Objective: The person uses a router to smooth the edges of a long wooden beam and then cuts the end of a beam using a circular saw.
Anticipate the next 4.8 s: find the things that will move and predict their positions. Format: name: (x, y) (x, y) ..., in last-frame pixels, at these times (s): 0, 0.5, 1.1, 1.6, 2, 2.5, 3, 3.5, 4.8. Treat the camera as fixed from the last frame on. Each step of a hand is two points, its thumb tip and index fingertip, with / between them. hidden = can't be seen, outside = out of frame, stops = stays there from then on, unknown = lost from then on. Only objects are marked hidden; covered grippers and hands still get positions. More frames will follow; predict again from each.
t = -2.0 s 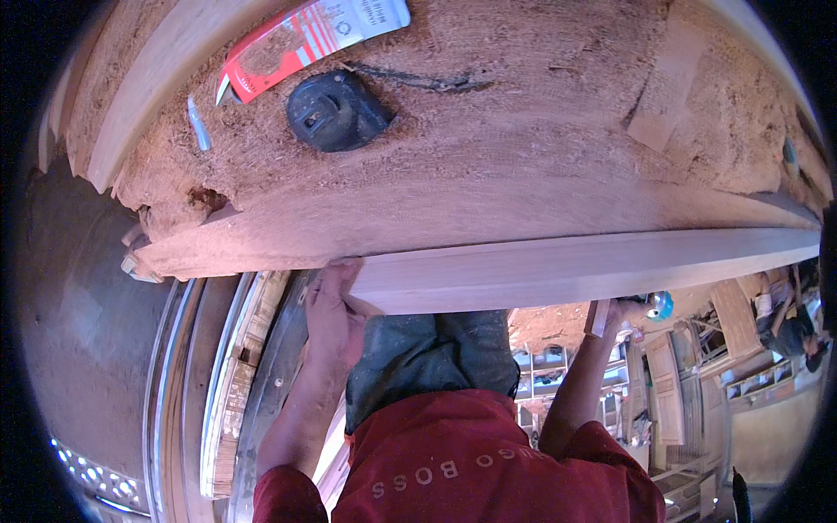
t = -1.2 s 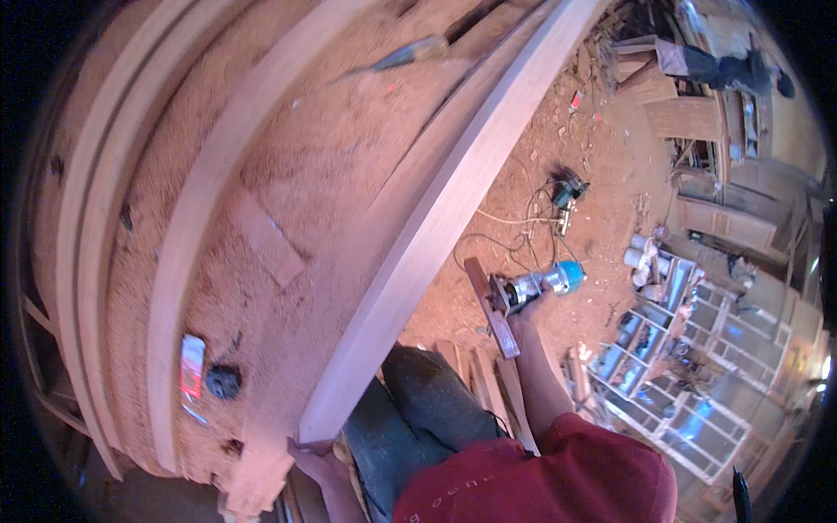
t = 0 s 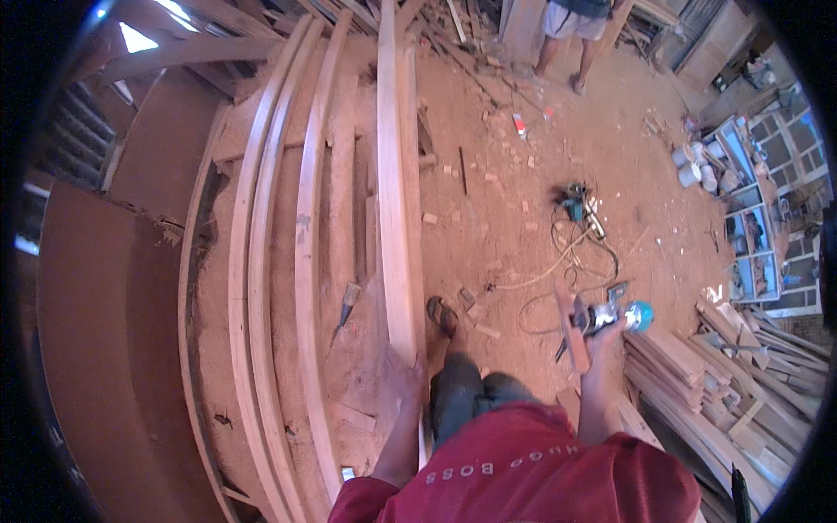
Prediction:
teal and silver trim router: (609, 316) (631, 237) (591, 154) (563, 104) (553, 97) (542, 70) (544, 65) (561, 71) (466, 81)
long pale wooden beam: (395, 222) (388, 240) (361, 150) (373, 119) (380, 118) (390, 104) (389, 79) (391, 94) (405, 234)
left hand: (421, 357)/(385, 348) (413, 448)/(383, 443) (366, 163)/(342, 157) (384, 153)/(358, 155) (388, 166)/(366, 169) (409, 183)/(380, 186) (401, 73)/(385, 61) (396, 78)/(382, 66) (390, 359)/(388, 381)
right hand: (619, 310)/(607, 306) (642, 225)/(626, 221) (604, 145)/(587, 142) (571, 94)/(554, 95) (557, 87)/(543, 91) (551, 63)/(535, 66) (556, 57)/(543, 62) (560, 66)/(556, 73) (475, 85)/(446, 77)

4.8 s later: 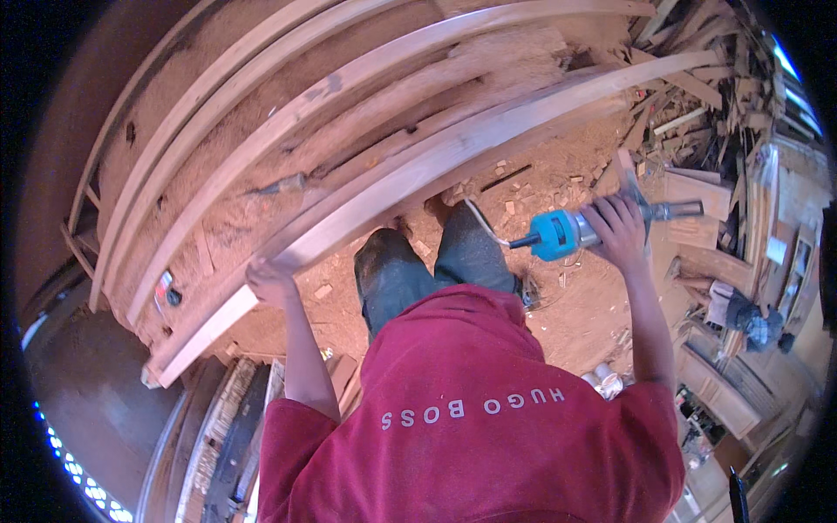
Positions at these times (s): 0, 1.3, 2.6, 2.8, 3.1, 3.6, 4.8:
teal and silver trim router: (586, 228) (476, 117) (449, 138) (434, 143) (406, 151) (337, 198) (301, 227)
long pale wooden beam: (392, 186) (392, 188) (395, 191) (389, 195) (381, 200) (432, 170) (357, 217)
left hand: (265, 259)/(249, 267) (302, 269)/(298, 265) (307, 273)/(309, 269) (309, 268)/(307, 271) (307, 270)/(305, 265) (307, 265)/(304, 265) (316, 258)/(310, 259)
right hand: (586, 236)/(586, 204) (476, 139)/(443, 127) (443, 148)/(420, 141) (423, 157)/(399, 151) (383, 178)/(365, 175) (367, 214)/(332, 206) (308, 233)/(278, 231)

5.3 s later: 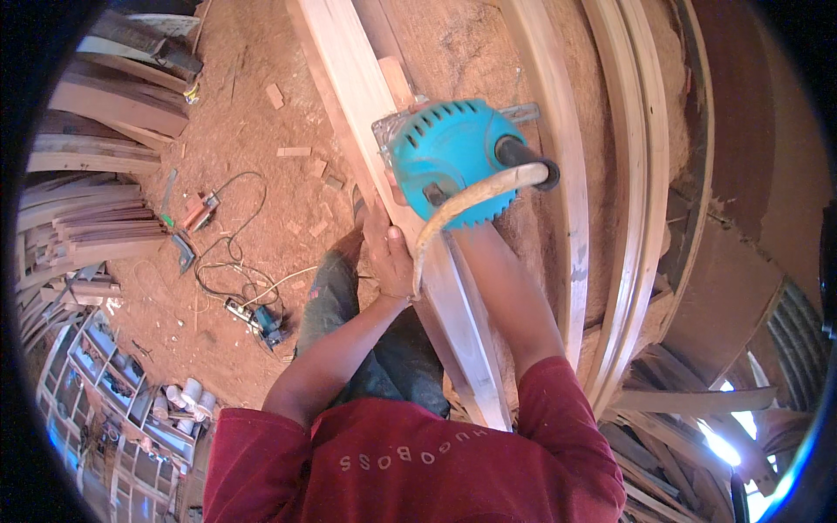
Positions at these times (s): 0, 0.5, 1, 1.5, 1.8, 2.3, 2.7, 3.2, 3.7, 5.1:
teal and silver trim router: (451, 160) (403, 14) (485, 270) (469, 244) (430, 112) outside outside outside hidden hidden
long pale wooden beam: (425, 248) (405, 184) (397, 172) (380, 149) (370, 125) (333, 23) (331, 15) (333, 2) (338, 9) hidden
left hand: (397, 232)/(384, 205) (400, 236)/(388, 205) (283, 0)/outside outside outside outside outside outside outside unknown
right hand: (400, 209)/(423, 130) (337, 66)/outside (450, 264)/(479, 214) (444, 228)/(470, 193) (407, 103)/(423, 58) outside outside unknown

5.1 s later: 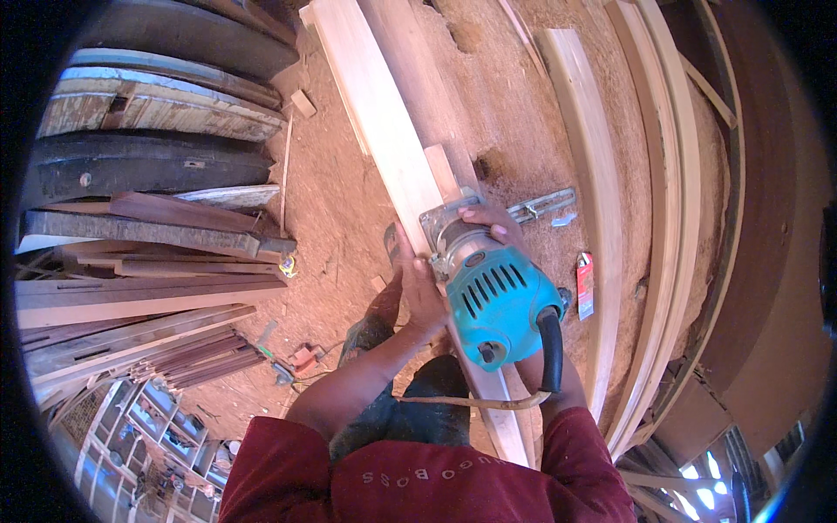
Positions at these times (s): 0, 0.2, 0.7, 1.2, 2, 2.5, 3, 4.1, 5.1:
teal and silver trim router: (490, 281) (484, 256) (441, 108) (399, 7) outside outside (613, 404) outside (266, 520)
long pale wooden beam: (464, 340) (477, 355) (451, 281) (438, 245) (424, 203) (435, 239) (454, 273) (499, 383) (523, 439)
left hand: (419, 259)/(410, 223) (430, 269)/(421, 238) (439, 275)/(432, 237) (423, 272)/(429, 217) (417, 274)/(408, 222) (437, 267)/(400, 231) (417, 152)/(412, 136) (435, 262)/(464, 241) (497, 396)/(530, 392)
right hand: (491, 249)/(474, 225) (484, 201)/(462, 192) (395, 115)/(432, 70) (347, 46)/outside outside outside (618, 369)/(648, 362) outside outside/(271, 521)

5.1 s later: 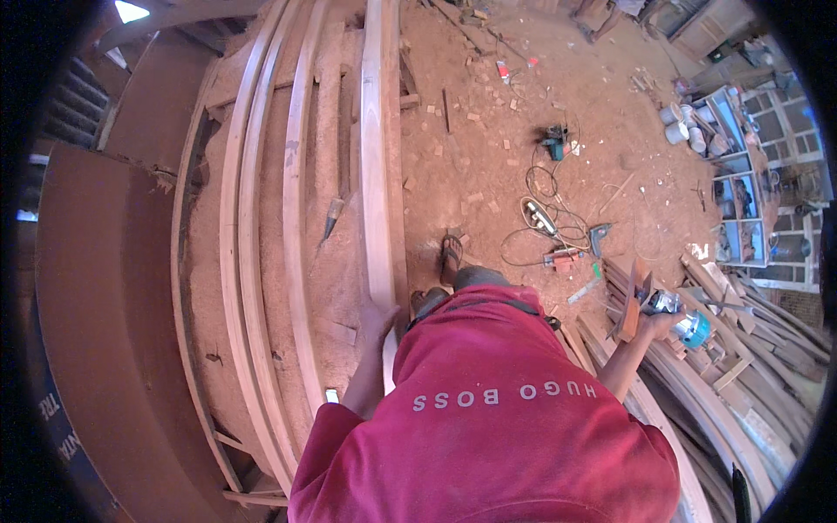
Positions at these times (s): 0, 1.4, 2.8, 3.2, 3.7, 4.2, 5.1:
teal and silver trim router: (672, 314) (655, 148) (636, 71) (501, 48) (409, 90) (419, 84) (411, 3)
long pale wooden beam: (377, 196) (377, 162) (387, 84) (394, 99) (395, 98) (403, 98) (403, 106)
left hand: (396, 309)/(365, 290) (399, 290)/(367, 279) (396, 141)/(368, 120) (402, 150)/(380, 141) (377, 138)/(381, 142) (387, 141)/(381, 143) (392, 154)/(381, 151)
right hand: (683, 303)/(676, 297) (659, 137)/(651, 135) (635, 63)/(629, 69) (487, 45)/(502, 52) (391, 93)/(410, 78) (398, 88)/(418, 74) (384, 15)/(410, 3)

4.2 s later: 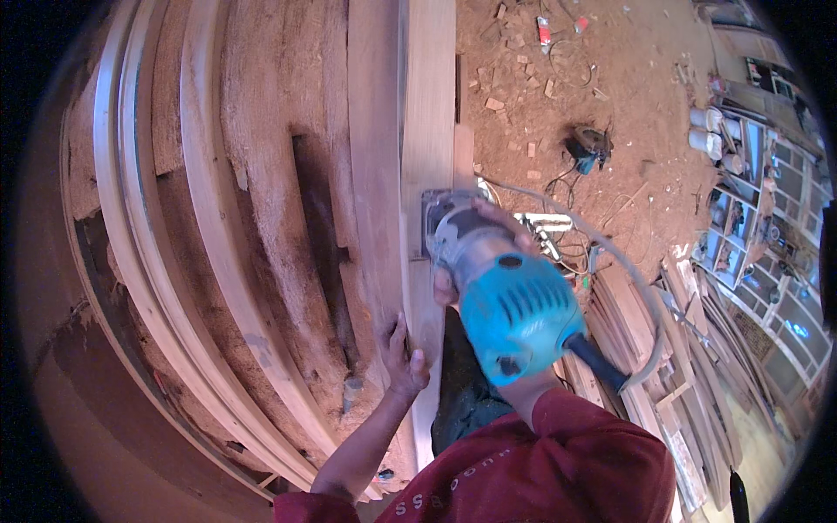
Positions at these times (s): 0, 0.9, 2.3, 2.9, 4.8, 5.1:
teal and silver trim router: (500, 288) outside (593, 160) (689, 156) outside outside
long pale wooden beam: (425, 183) (417, 177) (422, 174) (410, 138) (413, 192) (422, 181)
left hand: (420, 349)/(399, 315) (423, 349)/(398, 320) (419, 341)/(401, 311) (411, 313)/(391, 312) (429, 326)/(436, 338) (435, 326)/(438, 334)
right hand: (445, 265)/(492, 226) outside (557, 177)/(579, 147) (689, 170)/(683, 133) outside outside

